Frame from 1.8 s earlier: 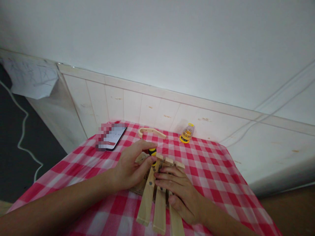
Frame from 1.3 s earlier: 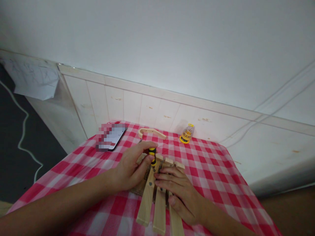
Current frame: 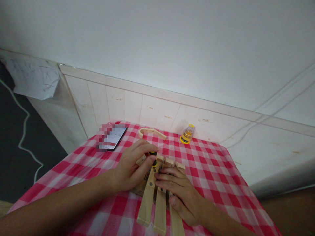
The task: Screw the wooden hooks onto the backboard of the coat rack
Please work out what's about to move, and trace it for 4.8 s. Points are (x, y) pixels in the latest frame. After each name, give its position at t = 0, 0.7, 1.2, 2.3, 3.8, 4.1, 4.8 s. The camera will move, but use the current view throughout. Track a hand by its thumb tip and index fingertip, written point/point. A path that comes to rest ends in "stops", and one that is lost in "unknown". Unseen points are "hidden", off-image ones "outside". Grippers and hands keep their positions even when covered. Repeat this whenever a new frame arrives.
left hand: (152, 156)/(159, 153) (151, 159)/(158, 152) (156, 158)/(157, 154) (157, 161)/(159, 153) (151, 160)/(159, 152) stops

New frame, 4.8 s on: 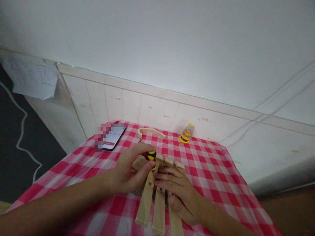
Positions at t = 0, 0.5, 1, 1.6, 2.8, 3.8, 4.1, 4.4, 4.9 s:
yellow and black screwdriver: (152, 159) (153, 167) (152, 169) (152, 169) (153, 173) stops
left hand: (150, 161)/(155, 150) (152, 169)/(160, 158) (155, 169)/(159, 163) (154, 170)/(158, 163) (165, 182)/(162, 168) (156, 175)/(168, 172) (154, 172)/(168, 171) (162, 182)/(167, 169) (158, 173)/(168, 164)

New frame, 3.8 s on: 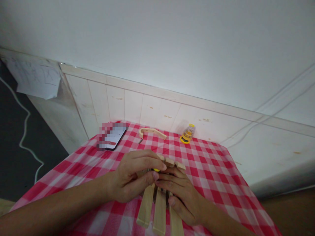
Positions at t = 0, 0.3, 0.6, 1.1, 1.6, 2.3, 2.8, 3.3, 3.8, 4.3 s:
left hand: (158, 175)/(170, 172) (156, 172)/(170, 171) (164, 182)/(169, 169) (160, 173)/(170, 164) (158, 174)/(161, 169) (154, 170)/(161, 171) (165, 180)/(164, 165) (161, 172)/(160, 168) (158, 168)/(161, 170) (156, 168)/(164, 170)

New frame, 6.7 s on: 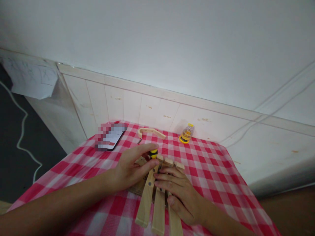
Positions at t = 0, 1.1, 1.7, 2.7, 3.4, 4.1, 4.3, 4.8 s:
left hand: (155, 160)/(157, 147) (156, 159)/(160, 149) (153, 161)/(162, 151) (156, 160)/(162, 149) stops

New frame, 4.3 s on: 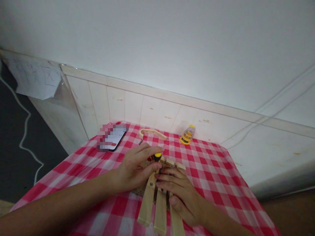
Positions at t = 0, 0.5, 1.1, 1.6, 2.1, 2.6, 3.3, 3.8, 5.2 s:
left hand: (158, 161)/(164, 150) (157, 162)/(164, 150) (158, 163)/(164, 152) (156, 161)/(163, 147) (157, 162)/(165, 147) (156, 163)/(165, 149) (157, 166)/(166, 157) (157, 162)/(164, 152) (158, 165)/(165, 152)

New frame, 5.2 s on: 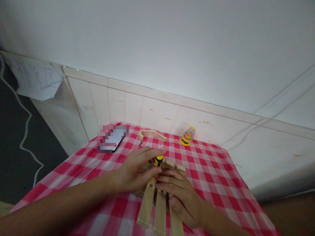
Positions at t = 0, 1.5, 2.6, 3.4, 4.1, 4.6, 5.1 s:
yellow and black screwdriver: (158, 163) (155, 167) (157, 172) (154, 175) stops
left hand: (157, 166)/(165, 154) (152, 172)/(158, 153) (158, 175)/(163, 167) (152, 174)/(156, 161) (155, 176)/(154, 165) (152, 177)/(154, 164) (150, 175)/(157, 162)

